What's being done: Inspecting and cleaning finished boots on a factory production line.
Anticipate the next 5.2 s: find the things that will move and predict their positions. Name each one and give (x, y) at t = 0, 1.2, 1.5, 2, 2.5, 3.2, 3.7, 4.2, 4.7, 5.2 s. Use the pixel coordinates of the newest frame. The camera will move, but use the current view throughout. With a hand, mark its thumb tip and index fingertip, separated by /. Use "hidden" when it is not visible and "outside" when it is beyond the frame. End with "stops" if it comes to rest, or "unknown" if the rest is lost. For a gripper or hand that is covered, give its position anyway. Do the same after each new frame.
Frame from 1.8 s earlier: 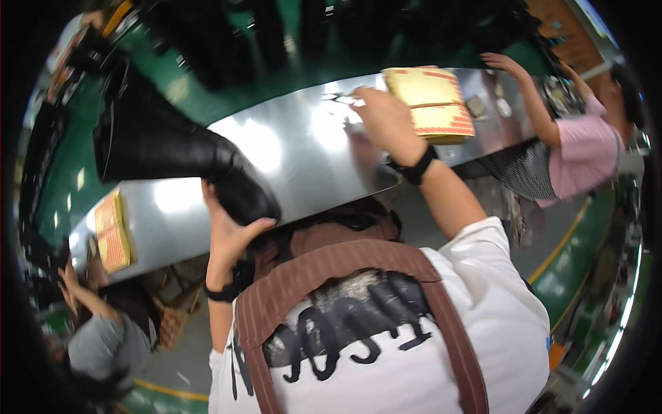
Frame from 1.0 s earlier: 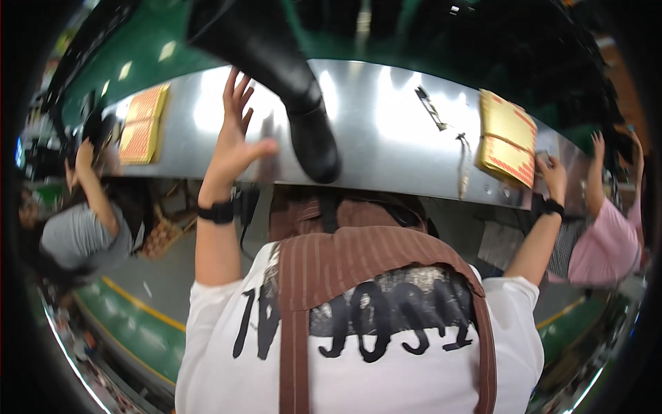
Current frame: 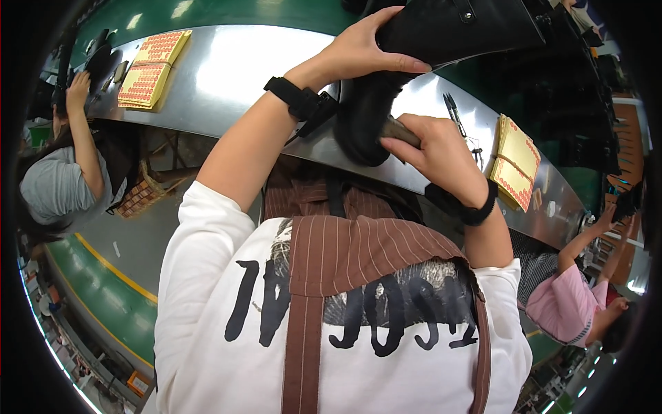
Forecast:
tall black boot: (419, 41) (389, 46) (364, 52) (374, 31) outside outside outside stops
metal thread snips: (454, 114) (454, 114) (454, 114) (454, 114) (454, 118) (456, 118) (457, 115) (460, 121) (458, 134) (501, 71)
small brown cleaning block: (401, 132) (568, 171) (543, 185) (544, 190) stops
left hand: (423, 70)/(400, 10) (385, 75)/(368, 12) (361, 79)/(329, 22) (366, 132)/(329, 61) (321, 100)/(270, 44) outside outside outside outside (283, 14)/outside
right hand: (391, 143)/(401, 136) (570, 168)/(577, 170) (543, 183)/(549, 184) (484, 145)/(491, 132) (452, 143)/(454, 124) (455, 146)/(457, 128) (457, 143)/(456, 126) (462, 135)/(465, 135) (464, 144)/(462, 142) (492, 85)/(505, 74)

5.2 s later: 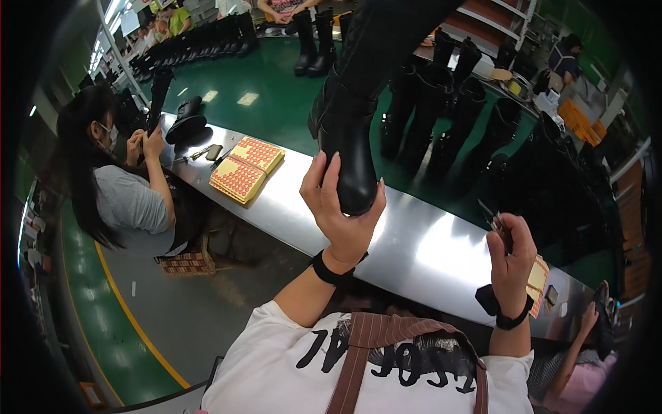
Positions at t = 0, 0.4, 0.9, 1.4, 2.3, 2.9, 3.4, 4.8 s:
tall black boot: (357, 83) (435, 118) (430, 126) (395, 98) (361, 50) (362, 48) hidden hidden
metal thread snips: (494, 220) (463, 159) (454, 150) (491, 195) (467, 246) (460, 254) (559, 287) (550, 289)
left hand: (375, 184)/(336, 157) (409, 217)/(402, 198) (415, 222)/(415, 209) (385, 190)/(369, 169) (362, 87)/(354, 80) (355, 96)/(358, 91) (362, 142)/(365, 140) (457, 238)/(479, 202)
right hand: (488, 231)/(497, 222) (457, 175)/(477, 165) (449, 160)/(464, 156) (488, 204)/(500, 201) (467, 255)/(472, 256) (458, 266)/(465, 265) (551, 295)/(556, 299) (456, 305)/(460, 311)

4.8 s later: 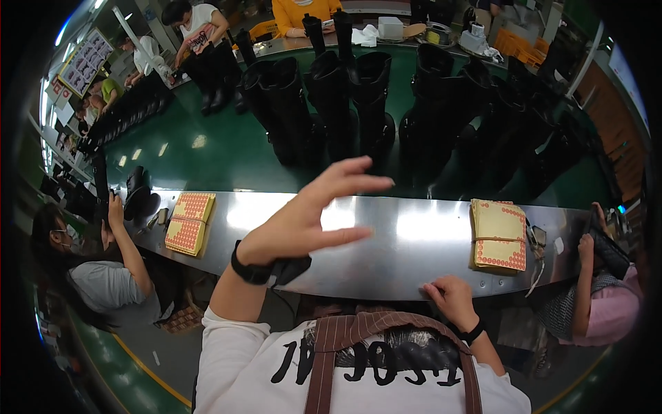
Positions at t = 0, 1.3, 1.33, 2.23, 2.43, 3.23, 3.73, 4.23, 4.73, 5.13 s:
tall black buckled boot: (331, 103) (328, 215) (329, 216) (337, 281) (324, 273) (351, 228) (337, 238) (317, 222) (315, 217) (308, 210)
tall black buckled boot: (371, 106) (428, 207) (429, 205) (477, 232) (477, 232) (477, 232) (468, 237) stops
left hand: (360, 240)/(378, 191) (321, 224)/(275, 195) (322, 227)/(285, 198) (324, 356)/(339, 337) (290, 353)/(310, 344) (321, 253)/(326, 225) (318, 241)/(307, 219) (346, 278)/(336, 255) (346, 271)/(339, 259) (344, 268)/(333, 252)
right hand: (426, 287)/(434, 291) (405, 242)/(409, 225) (411, 238)/(415, 222) (372, 280)/(383, 219) (348, 198)/(355, 199) (516, 288)/(519, 256) (505, 255)/(521, 248) (384, 281)/(383, 271) (347, 259)/(354, 272) (377, 302)/(387, 293)

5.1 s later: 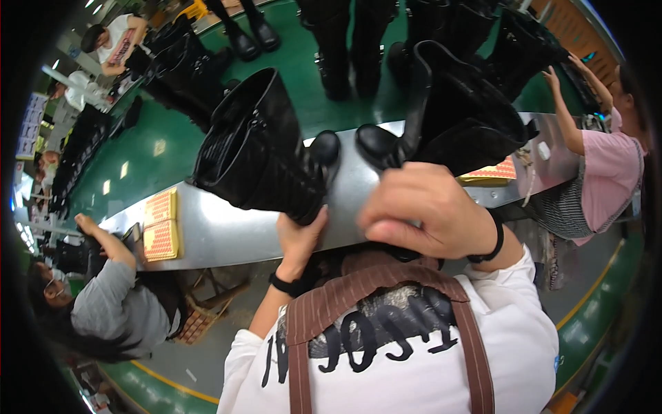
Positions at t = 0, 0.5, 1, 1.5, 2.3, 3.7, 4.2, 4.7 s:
tall black buckled boot: (267, 155) (258, 160) (258, 160) (258, 160) (264, 186) (379, 188) (294, 92) (292, 95)
tall black buckled boot: (450, 119) (452, 119) (442, 116) (437, 122) (428, 141) (480, 155) (371, 74) (357, 79)
left hand: (326, 210)/(310, 197) (369, 212)/(362, 206) (397, 184)/(394, 190) (374, 212)/(373, 222) (299, 197)/(322, 183) (292, 164)/(325, 153) (287, 175)/(318, 158) (282, 176)/(306, 156)
right hand: (367, 224)/(377, 211) (409, 196)/(414, 169) (411, 194)/(408, 178) (408, 198)/(412, 169) (397, 180)/(374, 174) (412, 140)/(383, 133) (411, 143)/(383, 140) (406, 142)/(381, 137)

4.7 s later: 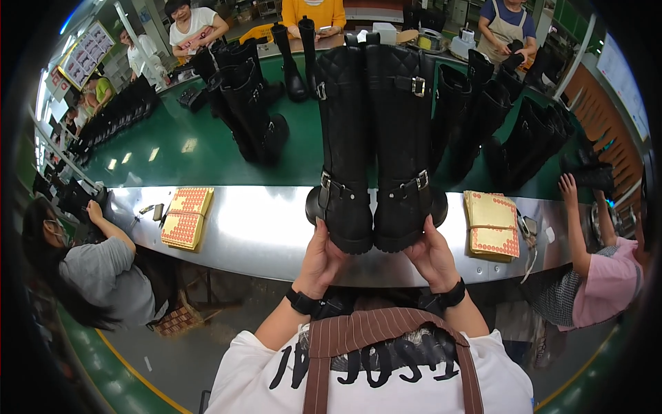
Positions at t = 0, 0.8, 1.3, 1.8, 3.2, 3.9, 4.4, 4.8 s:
tall black buckled boot: (345, 150) (346, 160) (363, 170) (414, 270) outside (371, 59) (335, 47) (335, 47)
tall black buckled boot: (401, 150) (398, 157) (413, 170) (477, 223) outside (389, 52) (359, 42) (359, 42)
tall black buckled boot: (360, 98) (360, 98) (360, 98) (360, 98) (360, 98) (360, 98) (360, 98) (343, 99)
tall black buckled boot: (396, 98) (396, 98) (396, 98) (396, 98) (396, 98) (396, 98) (396, 98) (375, 116)
left hand: (318, 217)/(342, 206) (315, 218)/(341, 210) (316, 220)/(348, 210) (339, 229)/(365, 230) (300, 186)/(328, 183) (284, 202)/(296, 199) (287, 197)/(298, 196) (287, 193)/(295, 194)
right hand: (430, 215)/(409, 207) (428, 212)/(406, 210) (397, 241)/(405, 205) (487, 285)/(477, 224) outside (372, 28)/(384, 23) (361, 9)/(369, 0) (339, 89)/(347, 76)

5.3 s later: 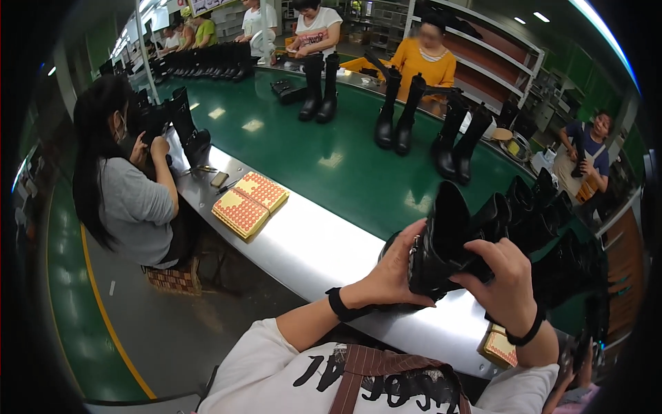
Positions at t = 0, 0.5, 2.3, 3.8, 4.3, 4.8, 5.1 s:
tall black buckled boot: (434, 248) (432, 231) (366, 265) (377, 236) (389, 235) (377, 235) (376, 236)
tall black buckled boot: (484, 238) (503, 277) (514, 303) stops
left hand: (427, 297)/(421, 220) (408, 281)/(408, 227) (331, 354)/(352, 331) (387, 288)/(369, 251) (380, 295)/(378, 280) (382, 297)/(373, 275) (363, 312)/(352, 294)
right hand: (465, 268)/(477, 241) (541, 278)/(550, 253) (426, 244)/(417, 246) (391, 295)/(391, 298) (410, 284)/(403, 303) (472, 334)/(488, 329) (519, 339)/(540, 322)

